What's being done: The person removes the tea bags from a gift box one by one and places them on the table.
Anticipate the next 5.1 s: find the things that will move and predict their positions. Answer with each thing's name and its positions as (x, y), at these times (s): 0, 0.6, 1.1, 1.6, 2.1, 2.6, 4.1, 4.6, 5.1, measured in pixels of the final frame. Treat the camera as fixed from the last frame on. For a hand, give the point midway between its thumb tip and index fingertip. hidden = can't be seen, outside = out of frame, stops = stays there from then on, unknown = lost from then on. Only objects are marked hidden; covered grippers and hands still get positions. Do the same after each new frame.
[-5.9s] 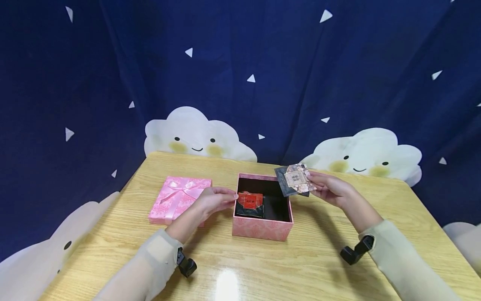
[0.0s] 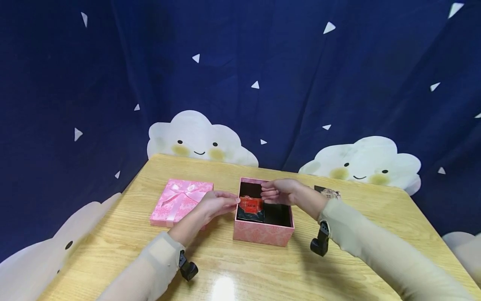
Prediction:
red and black tea bag: (250, 208) (250, 208) (251, 208) (251, 207) (249, 204) (246, 202) (266, 192) (287, 186) (300, 186)
right hand: (263, 187) (263, 196) (263, 197) (260, 192) (255, 194) (249, 195) (272, 188) (294, 184) (307, 185)

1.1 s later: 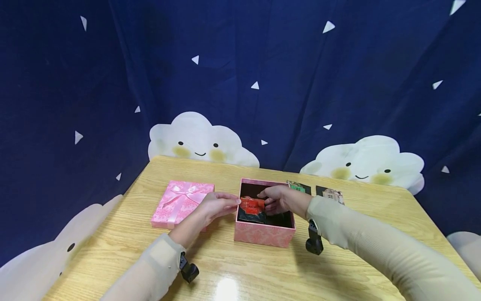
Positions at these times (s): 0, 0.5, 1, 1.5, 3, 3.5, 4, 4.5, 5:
red and black tea bag: (252, 209) (252, 208) (249, 205) (246, 203) (267, 193) (288, 186) (301, 187) (309, 193) (306, 206)
right hand: (263, 197) (261, 193) (256, 195) (250, 196) (273, 188) (295, 184) (308, 185) (317, 189) (311, 204)

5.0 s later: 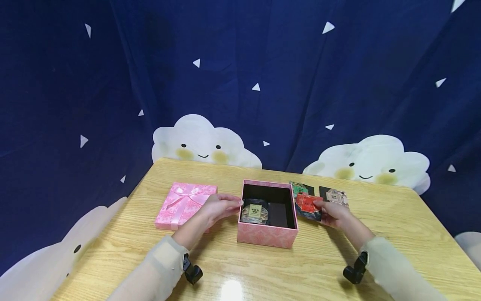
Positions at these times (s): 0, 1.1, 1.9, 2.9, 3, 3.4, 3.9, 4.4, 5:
red and black tea bag: (309, 207) (306, 213) (306, 218) stops
right hand: (314, 204) (316, 211) (313, 201) (294, 185) (290, 184) (275, 187) (265, 193) (267, 199) (263, 196)

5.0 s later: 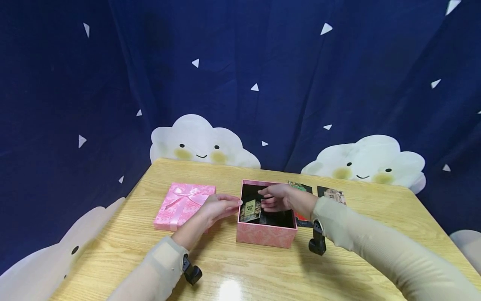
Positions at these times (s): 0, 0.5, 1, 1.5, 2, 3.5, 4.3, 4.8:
yellow-label tea bag: (251, 209) (248, 208) (248, 205) (252, 201) (259, 195) (298, 192) (322, 201) (332, 210)
right hand: (262, 196) (253, 200) (255, 199) (263, 196) (271, 191) (310, 191) (333, 204) (342, 212)

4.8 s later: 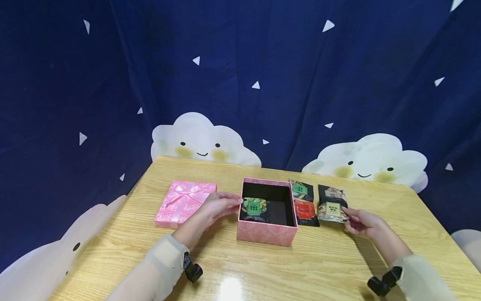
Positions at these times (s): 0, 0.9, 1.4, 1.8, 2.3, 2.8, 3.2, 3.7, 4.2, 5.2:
yellow-label tea bag: (333, 209) (336, 219) (335, 219) stops
right hand: (343, 211) (349, 218) (348, 211) (330, 198) (312, 188) (300, 185) (285, 186) (265, 190) (260, 190) (261, 196)

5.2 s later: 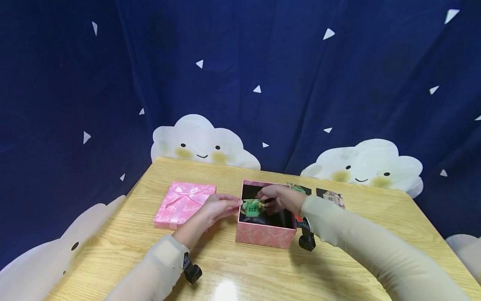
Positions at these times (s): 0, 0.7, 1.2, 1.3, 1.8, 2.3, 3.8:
green-label tea bag: (253, 210) (250, 205) (253, 200) (254, 198) (255, 196) (259, 194) (293, 192)
right hand: (260, 198) (254, 200) (260, 198) (262, 196) (266, 191) (270, 189) (304, 189)

